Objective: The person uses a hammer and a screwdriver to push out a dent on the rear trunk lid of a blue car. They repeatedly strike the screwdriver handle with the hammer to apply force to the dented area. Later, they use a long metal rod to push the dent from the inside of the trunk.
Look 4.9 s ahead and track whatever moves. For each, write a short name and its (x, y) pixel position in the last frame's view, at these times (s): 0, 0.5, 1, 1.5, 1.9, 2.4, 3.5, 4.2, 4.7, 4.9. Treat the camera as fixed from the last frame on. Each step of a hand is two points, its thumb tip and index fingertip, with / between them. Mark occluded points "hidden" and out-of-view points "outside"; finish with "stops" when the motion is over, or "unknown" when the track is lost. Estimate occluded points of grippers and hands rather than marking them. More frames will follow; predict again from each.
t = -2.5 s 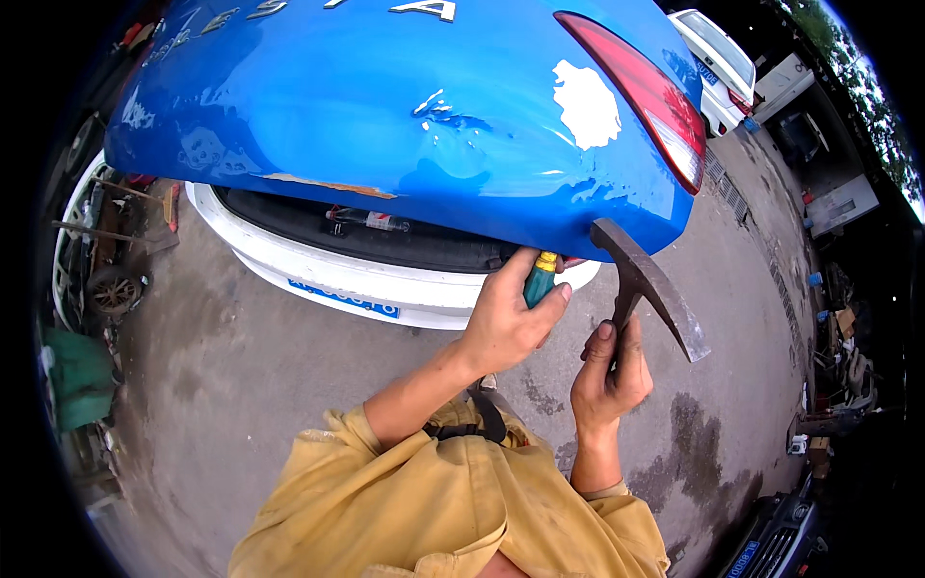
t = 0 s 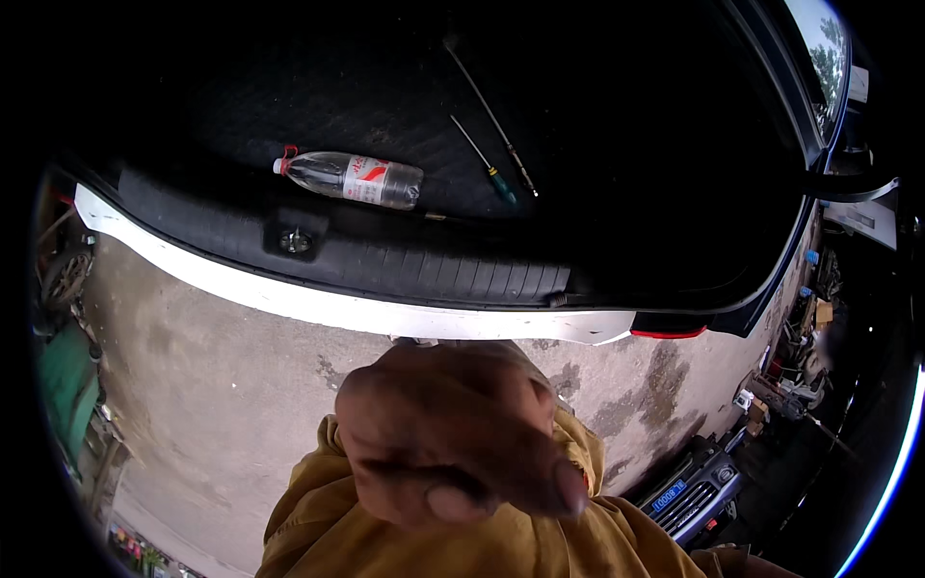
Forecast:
pick hammer: hidden hidden hidden hidden hidden outside (438, 264) (452, 280) stops
long metal rod with handle: (494, 121) (494, 121) (494, 121) (579, 166) (595, 334) outside (343, 542) outside outside outside
left hand: (515, 509)/(543, 488) (617, 572)/outside (593, 227)/(596, 211) (555, 203)/(546, 197) (579, 237)/(573, 220) (425, 481)/(429, 442) (381, 541)/(363, 519) (408, 534)/(380, 511) outside/(544, 568) unknown
right hand: (623, 456)/(605, 460) (633, 535)/(613, 534) (725, 551)/(707, 548) (820, 563)/(806, 558) unknown

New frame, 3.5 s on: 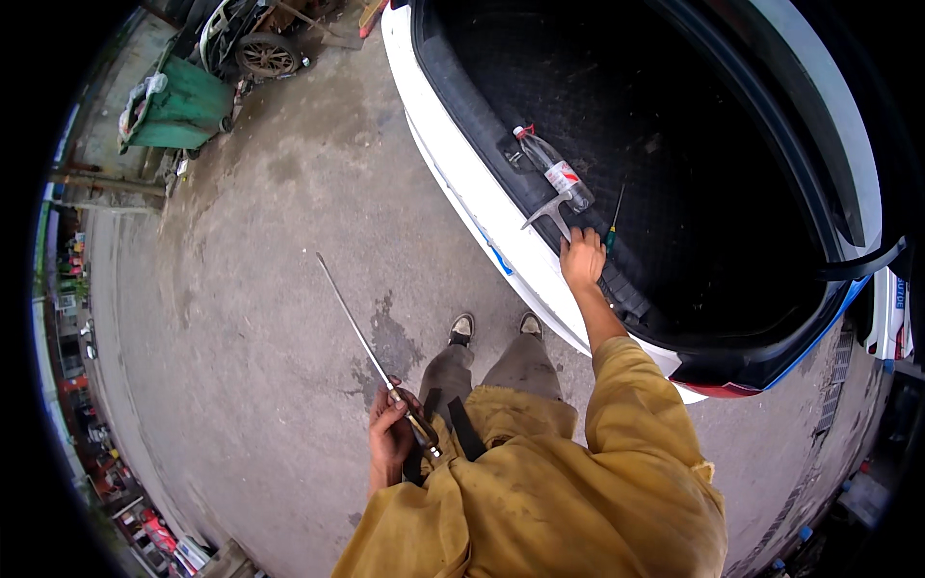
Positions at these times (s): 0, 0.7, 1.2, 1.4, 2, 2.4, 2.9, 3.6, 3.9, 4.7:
pick hammer: (564, 228) (576, 257) stops
long metal rod with handle: (379, 364) (417, 301) (654, 363) (689, 438) (791, 423) (838, 387) (852, 521) hidden hidden hidden
left hand: (402, 405)/(399, 381) (459, 370)/(450, 335) (598, 405)/(606, 381) unknown
right hand: (563, 240)/(573, 232) (506, 278)/(508, 273) (572, 429)/(576, 404) (582, 444)/(576, 435) (657, 461)/(680, 442) (713, 458)/(730, 432) (690, 545)/(718, 511) outside/(687, 563) outside/(696, 568) outside

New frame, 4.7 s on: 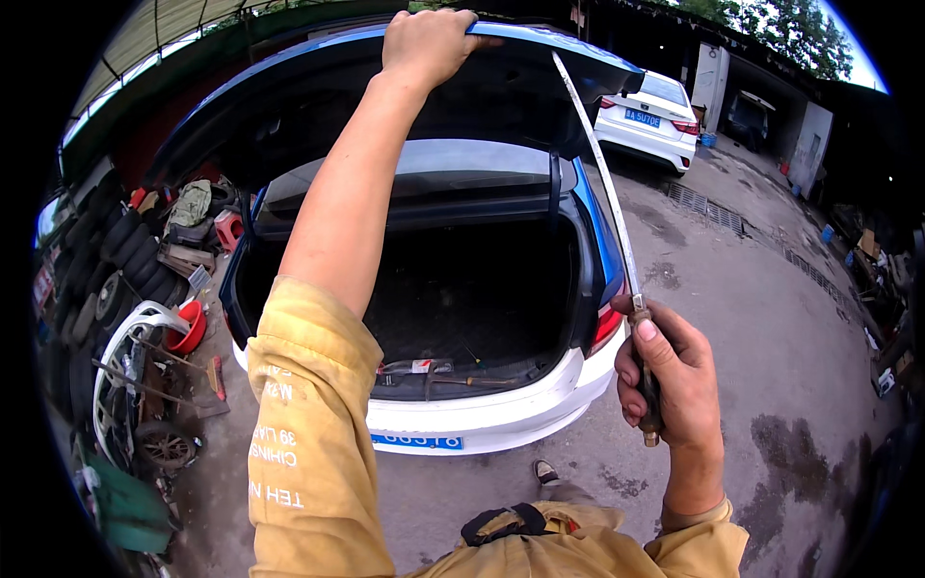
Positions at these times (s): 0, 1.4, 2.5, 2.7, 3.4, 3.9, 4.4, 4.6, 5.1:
blue car trunk lid: (434, 90) (384, 85) (433, 92) (436, 96) (430, 87) (450, 85) (451, 93) (448, 89) (450, 99)
long metal rod with handle: (622, 231) (669, 198) (647, 256) (661, 241) (667, 173) (686, 208) (681, 157) (661, 184) (679, 251)
left hand: (482, 37)/(465, 28) (492, 66)/(459, 54) (480, 99)/(468, 66) (476, 98)/(467, 64) (476, 61)/(467, 37) (478, 66)/(466, 40) (484, 72)/(471, 48) (480, 73)/(467, 46) (478, 88)/(472, 58)
right hand: (643, 318)/(616, 310) (725, 320)/(709, 319) (691, 381)/(688, 370) (707, 348)/(703, 338) (728, 259)/(721, 239) (727, 306)/(713, 280) (740, 226)/(739, 207) (711, 269)/(716, 267) (729, 325)/(684, 327)

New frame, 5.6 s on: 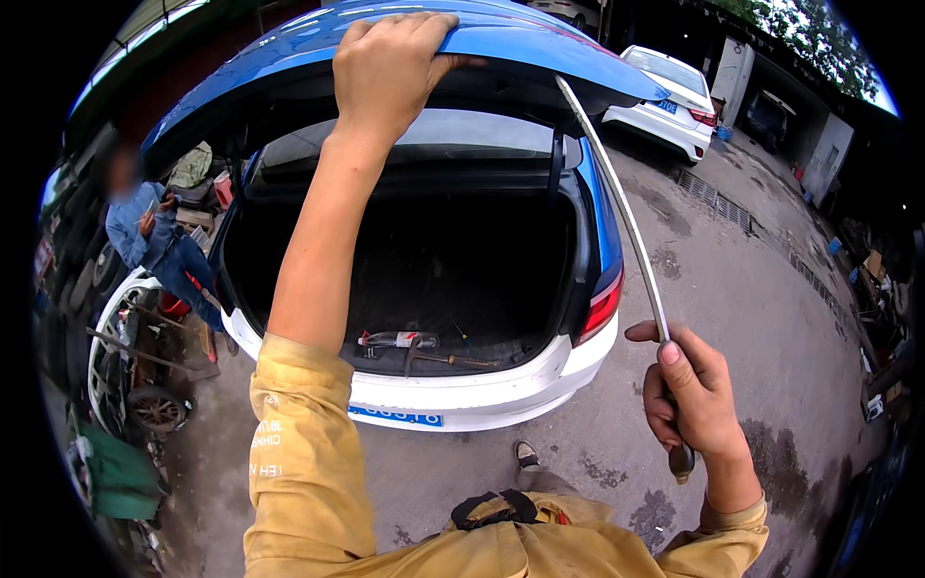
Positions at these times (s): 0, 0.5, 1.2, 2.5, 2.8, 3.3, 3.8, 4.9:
blue car trunk lid: (434, 55) (458, 49) (337, 67) (402, 83) (411, 78) (425, 76) (403, 69) (380, 76)
long metal rod with handle: (640, 253) (610, 218) (658, 212) (639, 300) (643, 291) (624, 260) (652, 216) (634, 257)
left hand: (461, 52)/(456, 19) (473, 43)/(462, 12) (474, 87)/(457, 54) (451, 136)/(443, 86) (456, 125)/(447, 77) (457, 110)/(450, 68) (459, 66)/(451, 32) (452, 99)/(452, 59)
right hand: (671, 338)/(634, 336) (622, 311)/(614, 292) (696, 288)/(688, 281) (664, 387)/(659, 394) (664, 379)/(661, 383) (654, 345)/(658, 334) (682, 321)/(693, 299) (654, 407)/(641, 398)

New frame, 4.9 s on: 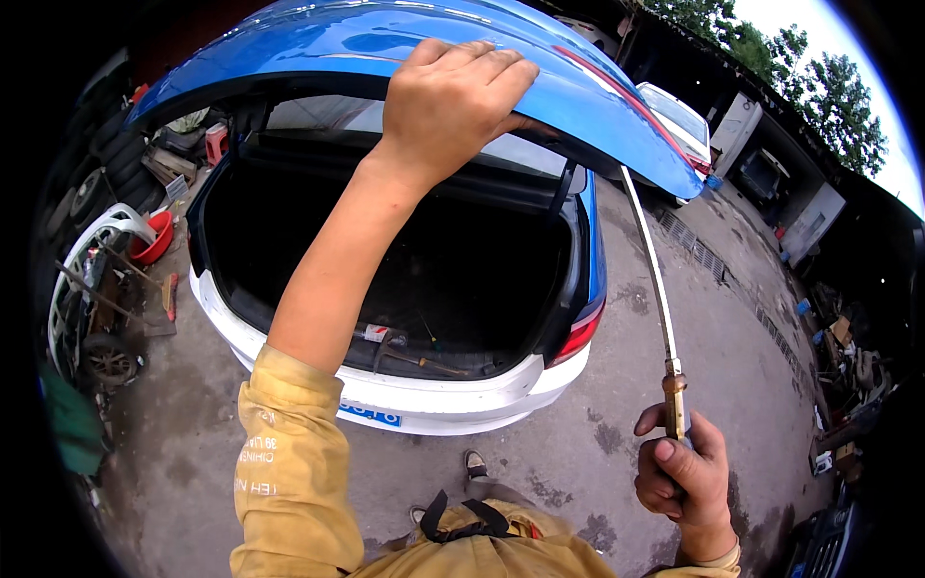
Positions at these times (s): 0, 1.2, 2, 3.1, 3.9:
blue car trunk lid: (448, 58) (483, 74) (487, 154) (484, 203) (495, 199)
long metal rod with handle: (662, 303) (640, 322) (576, 359) (564, 397) (547, 387)
left hand: (514, 104)/(532, 65) (506, 138)/(519, 94) (475, 239)/(459, 201) (508, 257)/(470, 240) (489, 263)/(485, 243)
right hand: (665, 443)/(645, 433) (641, 444)/(654, 440) (599, 442)/(615, 444) (597, 462)/(609, 467) (582, 432)/(592, 432)

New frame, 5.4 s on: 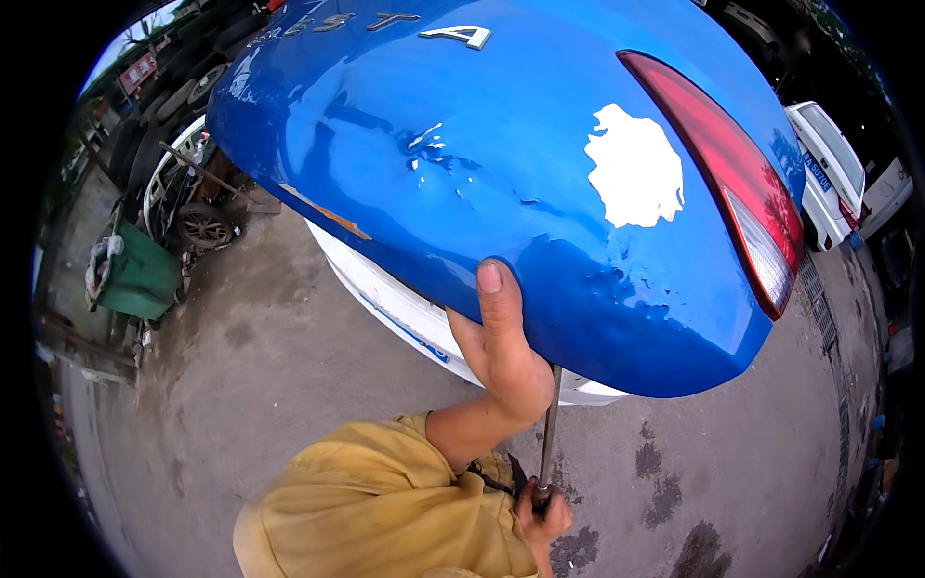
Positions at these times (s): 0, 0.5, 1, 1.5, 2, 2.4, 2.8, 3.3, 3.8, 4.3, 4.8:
blue car trunk lid: (499, 159) (509, 152) (522, 145) (513, 153) (520, 158) (522, 168) (501, 136) (446, 132) (463, 178) (469, 197) (475, 197)
long metal rod with handle: (551, 422) (540, 404) (529, 398) (541, 390) (520, 398) (526, 400) (528, 416) (560, 402) (521, 459) (534, 435) (521, 432)
left hand: (473, 265)/(497, 239) (476, 259)/(498, 228) (496, 254)/(499, 214) (492, 249)/(505, 211) (498, 257)/(498, 215) (484, 261)/(516, 220) (521, 306)/(533, 262) (529, 322)/(567, 339) (514, 349)/(543, 350) (520, 353)/(541, 361) (522, 345)/(508, 375)
right hand: (531, 480)/(539, 497) (527, 484)/(541, 484) (512, 474)/(521, 484) (517, 460)/(525, 469) (492, 473)/(503, 484) (502, 451)/(514, 456) (493, 467)/(507, 478) (504, 453)/(510, 466) (495, 447)/(492, 450) (489, 463)/(492, 471) (490, 450)/(492, 466)

